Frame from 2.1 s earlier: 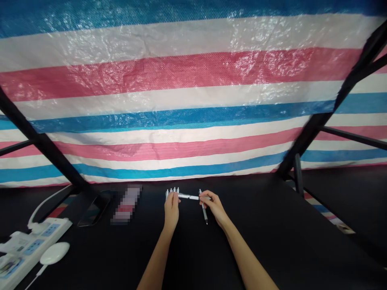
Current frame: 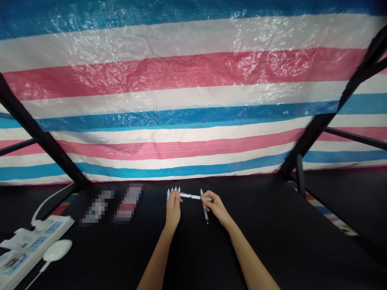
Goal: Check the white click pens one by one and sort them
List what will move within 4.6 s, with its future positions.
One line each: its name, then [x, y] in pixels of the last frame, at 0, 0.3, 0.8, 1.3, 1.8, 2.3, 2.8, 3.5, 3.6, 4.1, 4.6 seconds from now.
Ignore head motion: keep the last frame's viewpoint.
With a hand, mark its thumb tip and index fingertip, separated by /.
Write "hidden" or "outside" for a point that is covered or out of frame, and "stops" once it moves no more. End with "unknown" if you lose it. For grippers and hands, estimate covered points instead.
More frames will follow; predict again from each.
white click pen with grey grip: [193, 197] [194, 197] [195, 198] [193, 197] [194, 199] [190, 194] [181, 202] [186, 209] [186, 210] [186, 212] [160, 199]
left hand: [178, 191]/[181, 200] [179, 192]/[182, 200] [181, 192]/[184, 200] [176, 191]/[180, 198] [179, 191]/[182, 196] [183, 192]/[185, 194] [184, 193]/[171, 181] [190, 198]/[183, 184] [190, 198]/[183, 185] [189, 199]/[184, 186] [165, 191]/[158, 185]
right hand: [202, 196]/[203, 199] [204, 193]/[203, 199] [205, 191]/[203, 204] [201, 197]/[201, 200] [203, 196]/[204, 207] [199, 196]/[197, 204] [197, 199]/[195, 203] [220, 187]/[215, 192] stops

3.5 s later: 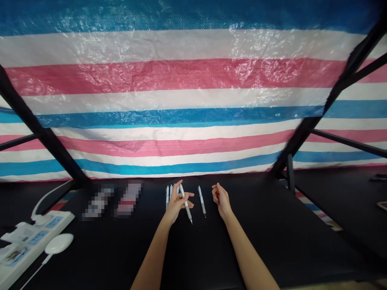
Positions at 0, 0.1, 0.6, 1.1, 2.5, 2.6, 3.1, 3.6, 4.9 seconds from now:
white click pen with grey grip: [186, 203] [185, 204] [186, 206] [161, 195] [166, 200] stops
white click pen with grey grip: [202, 201] [202, 201] [202, 201] [202, 201] [202, 201] [202, 200] [200, 189] [197, 196] [194, 199]
left hand: [189, 193]/[182, 181] [189, 193]/[182, 181] [189, 194]/[183, 183] [165, 188]/[158, 182] [164, 197]/[165, 191] [164, 198]/[166, 191] [182, 191]/[181, 181] [186, 194]/[190, 193] [183, 194]/[185, 201]
right hand: [217, 183]/[213, 188] [218, 183]/[213, 188] [219, 183]/[213, 188] [216, 183]/[212, 188] [201, 203]/[206, 207] [202, 202]/[206, 207] [207, 188]/[205, 193] [204, 190]/[206, 205] [203, 192]/[205, 204]

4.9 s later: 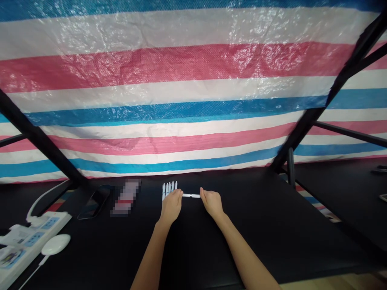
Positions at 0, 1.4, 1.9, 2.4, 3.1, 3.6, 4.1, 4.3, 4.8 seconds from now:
white click pen with grey grip: [192, 196] [190, 195] [190, 192] [188, 194] [190, 191] [190, 192] [191, 191] [184, 190] [180, 189]
left hand: [181, 191]/[182, 198] [177, 188]/[171, 200] unknown
right hand: [201, 188]/[203, 200] [201, 191]/[198, 185] [202, 196]/[203, 175] [199, 193]/[196, 193] [202, 189]/[198, 190] [201, 192]/[198, 190] [201, 191]/[199, 189] [203, 190]/[201, 188] [210, 186]/[207, 187]

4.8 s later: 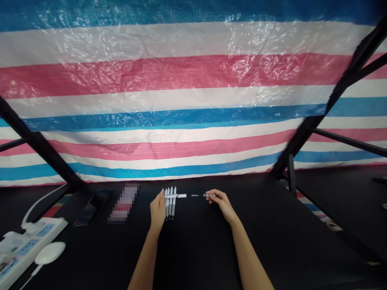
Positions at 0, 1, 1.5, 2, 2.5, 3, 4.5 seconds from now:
white click pen with grey grip: [178, 196] [186, 199] stops
left hand: [162, 192]/[163, 204] [170, 194]/[170, 206] stops
right hand: [208, 194]/[206, 194] [197, 200]/[195, 198] [198, 197]/[194, 198] [197, 200]/[198, 200] [197, 199]/[198, 197] [199, 198]/[198, 198] [201, 193]/[201, 206]

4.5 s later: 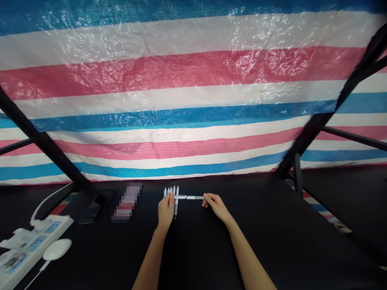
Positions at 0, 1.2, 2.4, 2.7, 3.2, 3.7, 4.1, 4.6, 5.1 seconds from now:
white click pen with grey grip: [189, 197] [183, 200] [183, 211] [181, 209] [181, 211] [180, 207] stops
left hand: [173, 192]/[174, 204] [178, 192]/[172, 185] [185, 198]/[181, 186] [183, 195]/[178, 184] [184, 197]/[180, 186] [182, 195]/[175, 184] stops
right hand: [204, 193]/[203, 206] [192, 208]/[192, 220] [230, 185]/[229, 190] stops

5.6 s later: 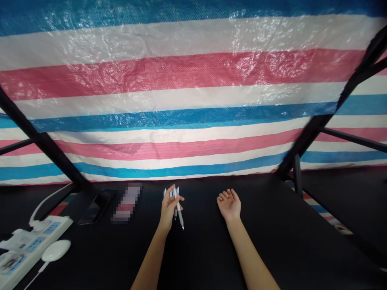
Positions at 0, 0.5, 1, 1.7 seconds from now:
white click pen with grey grip: [164, 202] [164, 202] [164, 202] [186, 205]
white click pen with grey grip: [179, 209] [159, 201] [163, 204] [183, 205]
white click pen with grey grip: hidden [168, 204] [168, 204] [189, 205]
white click pen with grey grip: hidden [171, 204] [171, 204] [192, 205]
white click pen with grey grip: hidden [173, 204] [173, 204] [195, 204]
white click pen with grey grip: hidden [177, 204] [177, 204] [197, 204]
left hand: [180, 194]/[173, 185] [162, 195]/[157, 191] [164, 197]/[163, 195] [183, 200]/[182, 200]

